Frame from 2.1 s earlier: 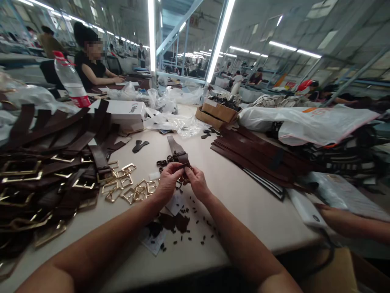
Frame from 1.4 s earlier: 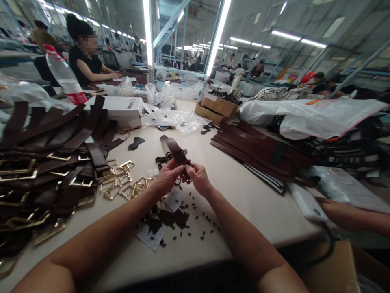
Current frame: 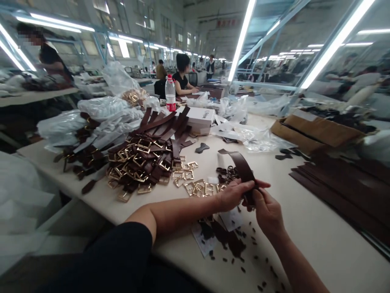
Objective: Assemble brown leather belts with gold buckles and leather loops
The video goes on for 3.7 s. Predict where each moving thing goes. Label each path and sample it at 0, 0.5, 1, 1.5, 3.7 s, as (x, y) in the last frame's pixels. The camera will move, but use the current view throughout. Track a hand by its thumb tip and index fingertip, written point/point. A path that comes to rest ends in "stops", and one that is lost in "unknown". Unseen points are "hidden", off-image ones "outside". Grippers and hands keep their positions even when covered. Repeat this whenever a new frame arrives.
brown leather strap with gold buckle: (245, 173) (244, 162) (250, 171) (252, 173) hidden
left hand: (255, 182)/(269, 186) (252, 188)/(266, 183) (252, 188)/(262, 183) (252, 184)/(260, 181) unknown
right hand: (254, 189)/(248, 193) (259, 187)/(251, 190) (264, 187)/(251, 193) (260, 187)/(246, 187) (276, 185)/(278, 183)

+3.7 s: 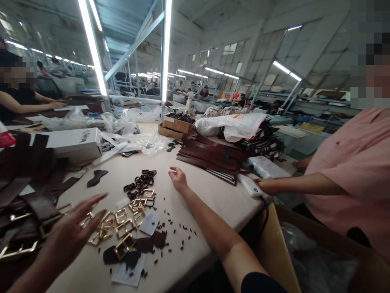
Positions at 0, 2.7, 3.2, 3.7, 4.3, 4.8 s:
plain brown leather strap: hidden (183, 195) (176, 192) (180, 195) (176, 197) (197, 189)
right hand: (169, 170)/(170, 168) (148, 202)/(142, 197) (142, 204)/(142, 191) (144, 201)/(147, 198) (144, 201)/(149, 202) (167, 176)/(170, 178)

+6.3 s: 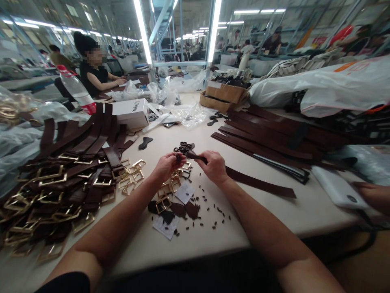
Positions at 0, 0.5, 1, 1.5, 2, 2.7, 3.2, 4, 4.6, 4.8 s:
plain brown leather strap: (232, 173) (229, 171) (227, 170) (228, 169) (227, 169) (228, 170) (248, 174) stops
small dark leather loop: (179, 156) (183, 159) (184, 161) (185, 158) (189, 162) (187, 166) (177, 151) hidden hidden hidden
left hand: (179, 159)/(182, 156) (186, 160)/(187, 157) (186, 159)/(184, 158) (184, 154)/(186, 154) (189, 161)/(191, 160) (188, 167)/(186, 169) (176, 152)/(175, 150) unknown
right hand: (195, 159)/(198, 160) (190, 162)/(194, 163) (189, 164)/(194, 166) (190, 162)/(196, 165) (188, 165)/(193, 165) (189, 170)/(192, 165) (209, 155)/(211, 156) (212, 154)/(213, 155) stops

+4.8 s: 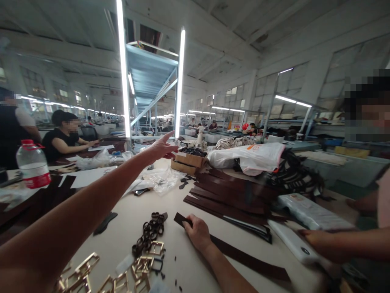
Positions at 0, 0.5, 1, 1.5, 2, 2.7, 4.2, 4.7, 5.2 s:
left hand: (180, 147)/(174, 132) (181, 165)/(179, 152) (164, 195)/(161, 181) (167, 144)/(158, 131) (137, 203)/(137, 200) (120, 215)/(120, 209) unknown
right hand: (185, 222)/(185, 223) (183, 222)/(184, 222) (183, 223)/(184, 223) (183, 222)/(184, 222) (183, 221)/(184, 222) (182, 221)/(184, 222) (247, 228)/(247, 232) (181, 223)/(183, 223) (183, 222)/(184, 222)

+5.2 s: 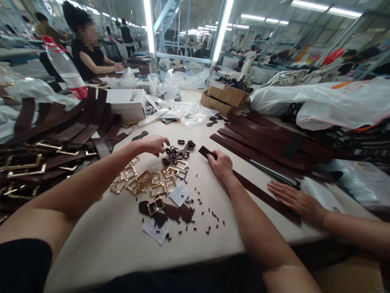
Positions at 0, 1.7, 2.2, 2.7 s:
plain brown leather strap: (241, 180) (240, 179) (253, 181) (244, 183)
bunch of dark leather loops: (178, 153) (193, 146) stops
right hand: (209, 155)/(210, 155) (273, 190)/(274, 195) (310, 152)/(303, 147) (207, 155)/(209, 154)

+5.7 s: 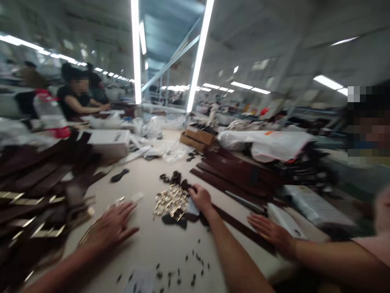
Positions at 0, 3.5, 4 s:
bunch of gold buckles: (165, 202) hidden (164, 211)

